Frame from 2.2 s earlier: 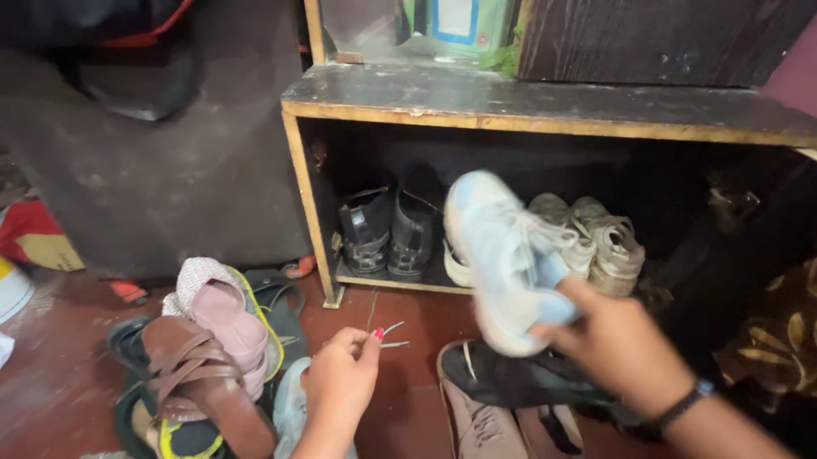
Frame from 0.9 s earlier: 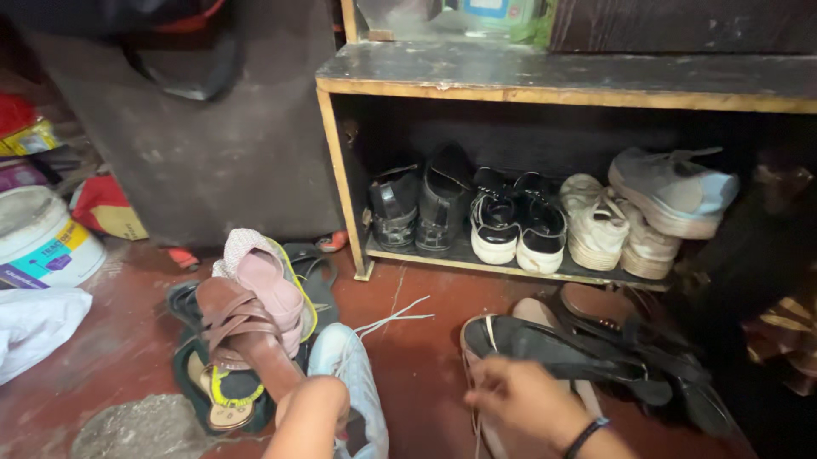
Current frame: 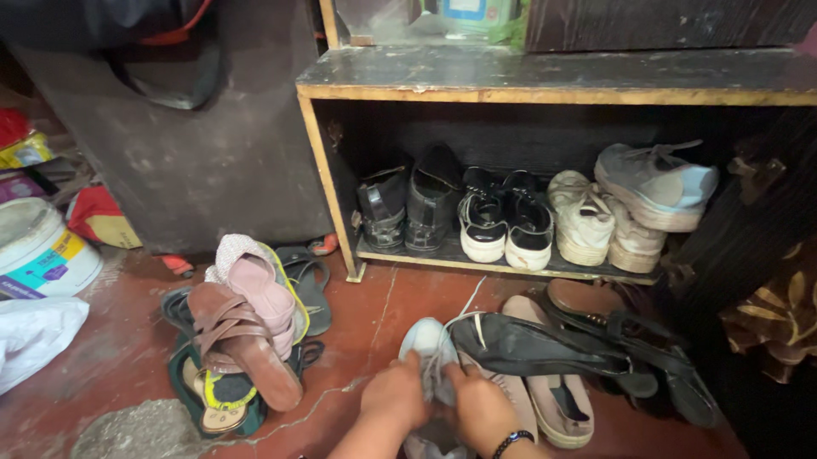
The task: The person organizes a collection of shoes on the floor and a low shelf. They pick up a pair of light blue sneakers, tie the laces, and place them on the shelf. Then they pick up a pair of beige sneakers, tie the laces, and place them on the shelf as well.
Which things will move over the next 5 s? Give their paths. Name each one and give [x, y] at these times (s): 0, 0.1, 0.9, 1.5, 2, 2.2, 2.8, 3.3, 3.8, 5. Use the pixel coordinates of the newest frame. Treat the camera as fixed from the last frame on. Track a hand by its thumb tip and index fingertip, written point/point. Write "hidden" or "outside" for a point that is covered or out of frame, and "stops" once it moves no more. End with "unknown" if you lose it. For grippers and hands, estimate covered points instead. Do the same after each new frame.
light blue sneaker: [431, 382] [428, 385] [438, 396] [429, 406] [435, 396] [431, 395] stops
left hand: [427, 409]/[408, 370] [417, 394]/[406, 365] [406, 343]/[412, 349] [442, 359]/[458, 305] [436, 368]/[420, 364] [432, 349]/[424, 355] [455, 354]/[441, 346] [428, 380]/[419, 373] [417, 362]/[418, 366] [391, 382]/[390, 364]
right hand: [443, 408]/[449, 372] [451, 401]/[446, 369] [447, 359]/[441, 361] [434, 375]/[432, 360] [448, 358]/[448, 338] [452, 355]/[449, 344] [444, 362]/[441, 353] [441, 363]/[445, 346] [436, 375]/[433, 363] [506, 340]/[526, 359]

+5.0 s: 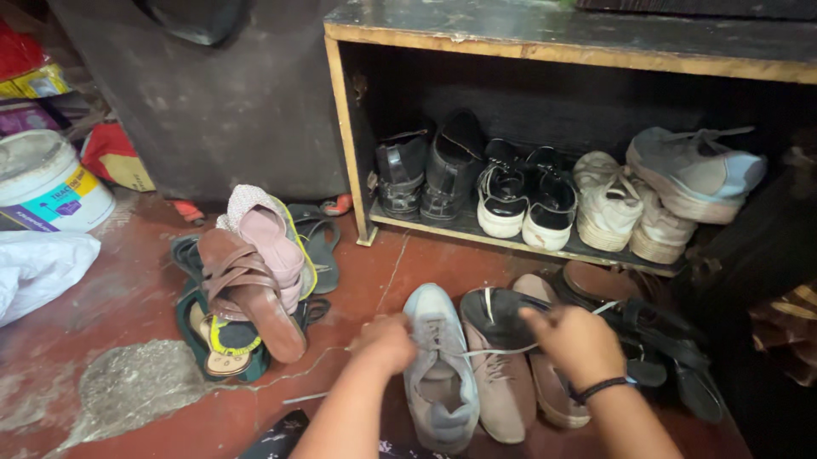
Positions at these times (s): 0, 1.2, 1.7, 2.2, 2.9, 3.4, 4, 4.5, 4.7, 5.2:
left hand: [402, 347]/[402, 329] [421, 322]/[424, 333] [417, 377]/[419, 322] [424, 374]/[423, 338] [414, 371]/[423, 328] [422, 341]/[423, 338] [430, 348]/[414, 341] [426, 360]/[407, 351] [416, 321]/[417, 332] [414, 313]/[418, 312]
right hand: [525, 317]/[544, 337] [477, 319]/[463, 324] [454, 357]/[455, 350] [446, 381]/[444, 363] [445, 370]/[440, 355] [458, 345]/[451, 339] [455, 357]/[468, 334] [484, 317]/[483, 334] [501, 306]/[484, 316] [473, 317]/[463, 307]

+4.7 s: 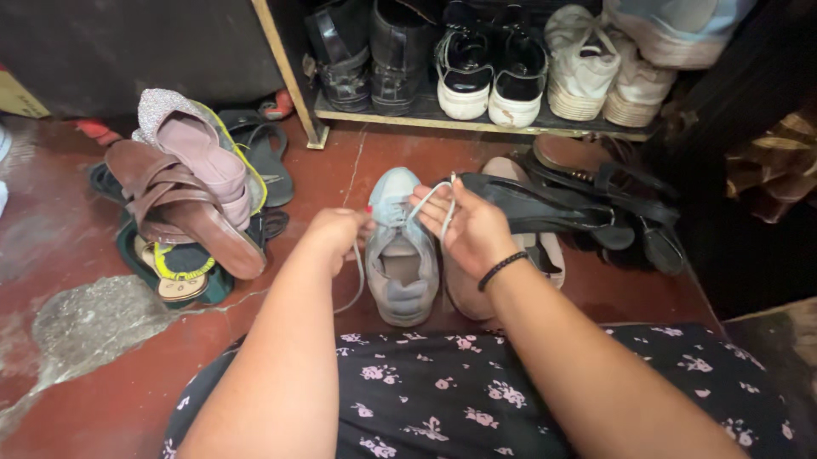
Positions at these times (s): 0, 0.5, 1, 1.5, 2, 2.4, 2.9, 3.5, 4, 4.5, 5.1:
left hand: [374, 215]/[377, 227] [370, 208]/[375, 207] [391, 200]/[395, 193] [400, 198]/[391, 190] [395, 215]/[401, 194] [395, 215]/[388, 211] [398, 230]/[391, 224] [394, 225]/[385, 220] [391, 218]/[385, 217] [364, 217]/[362, 226] [344, 236]/[337, 244]
right hand: [458, 183]/[441, 196] [433, 202]/[421, 193] [400, 217]/[396, 201] [396, 219]/[394, 220] [401, 207]/[390, 214] [403, 204]/[404, 222] [407, 200]/[401, 199] [408, 228]/[407, 216] [412, 226]/[410, 207] [419, 232]/[427, 228] [468, 252]/[478, 244]

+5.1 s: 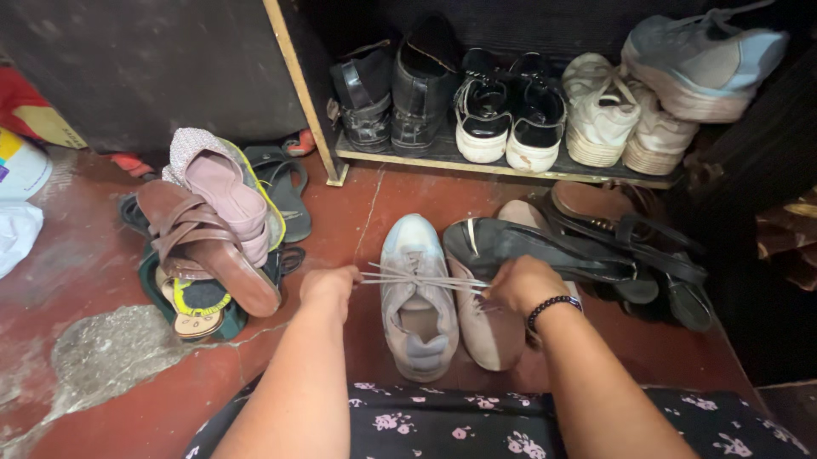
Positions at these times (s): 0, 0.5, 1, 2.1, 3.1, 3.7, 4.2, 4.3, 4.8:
light blue sneaker: [417, 297] [416, 297] [417, 296] [417, 293] [433, 301] [428, 281] [415, 269] [414, 261] [408, 273]
left hand: [361, 275]/[353, 282] [360, 264]/[357, 264] [393, 291]/[362, 291] [402, 300]/[388, 291] [409, 272]/[410, 273] [404, 262]/[399, 262] [393, 274]/[368, 260] [362, 295]/[347, 274] [381, 247]/[383, 249]
right hand: [486, 299]/[497, 290] [483, 290]/[490, 288] [472, 247]/[474, 237] [420, 305]/[423, 294] [438, 269]/[435, 261] [431, 312]/[443, 285] [436, 321]/[440, 301] [438, 305]/[439, 293] [423, 317]/[432, 303]

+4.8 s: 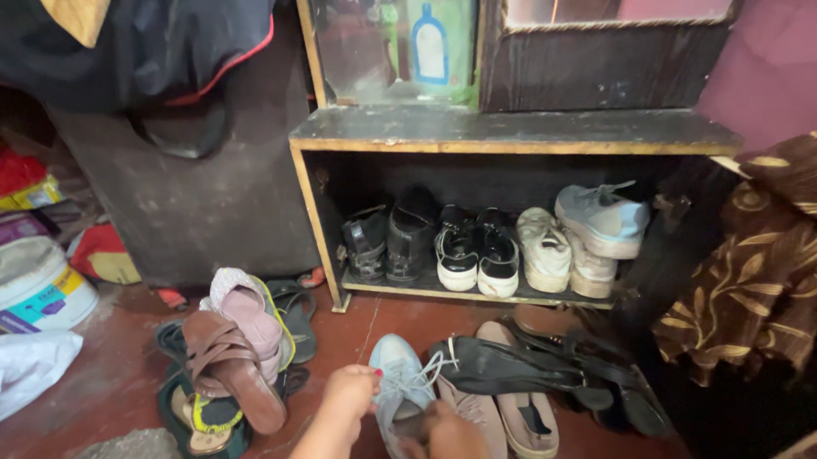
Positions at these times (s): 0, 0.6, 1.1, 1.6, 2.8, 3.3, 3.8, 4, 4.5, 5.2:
light blue sneaker: [405, 393] [416, 404] stops
left hand: [382, 369]/[383, 371] [391, 389]/[383, 399] [381, 372]/[380, 383] [373, 371]/[377, 377] [418, 385]/[417, 380] [416, 374]/[418, 358] [412, 384]/[407, 383] [410, 383]/[406, 380] [407, 380]/[406, 379] [407, 382]/[411, 384]
right hand: [419, 436]/[426, 422] [440, 370]/[447, 353] [454, 376]/[463, 379] [462, 372]/[461, 384] [420, 384]/[418, 376] [422, 379]/[420, 375] [428, 371]/[434, 372] [422, 376]/[425, 371] [425, 386]/[419, 374] [416, 389]/[423, 377]

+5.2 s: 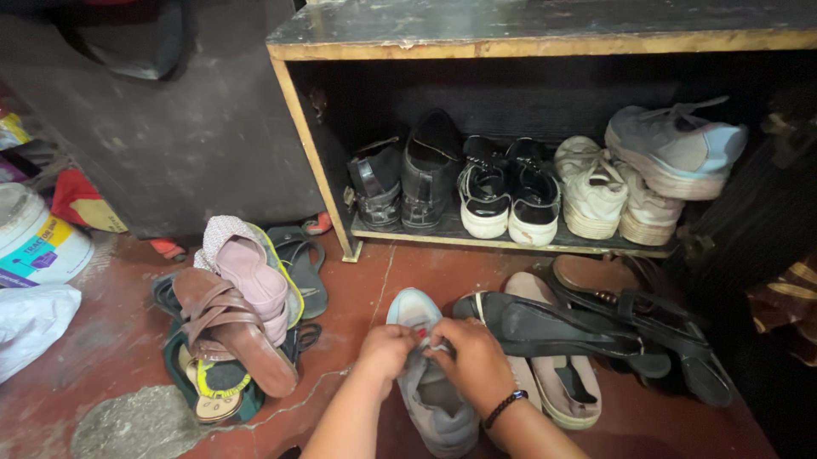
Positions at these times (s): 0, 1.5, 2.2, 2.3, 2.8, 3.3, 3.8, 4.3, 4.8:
light blue sneaker: [429, 372] [421, 367] [535, 201] [575, 165] [586, 138] [583, 138] [574, 133] [592, 142] [588, 137]
left hand: [417, 339]/[421, 341] [382, 313]/[368, 318] [368, 281]/[361, 276] [374, 278]/[368, 273] [396, 276]/[385, 267] [406, 278]/[399, 269] [418, 280]/[412, 271] [428, 294]/[422, 283] [436, 299]/[432, 288]
right hand: [429, 355]/[438, 342] [458, 409]/[457, 399] [571, 263]/[585, 216] [595, 219]/[622, 181] [598, 153]/[627, 133] [587, 165]/[620, 127] [560, 189]/[560, 133] [609, 153]/[648, 147] [588, 150]/[639, 124]

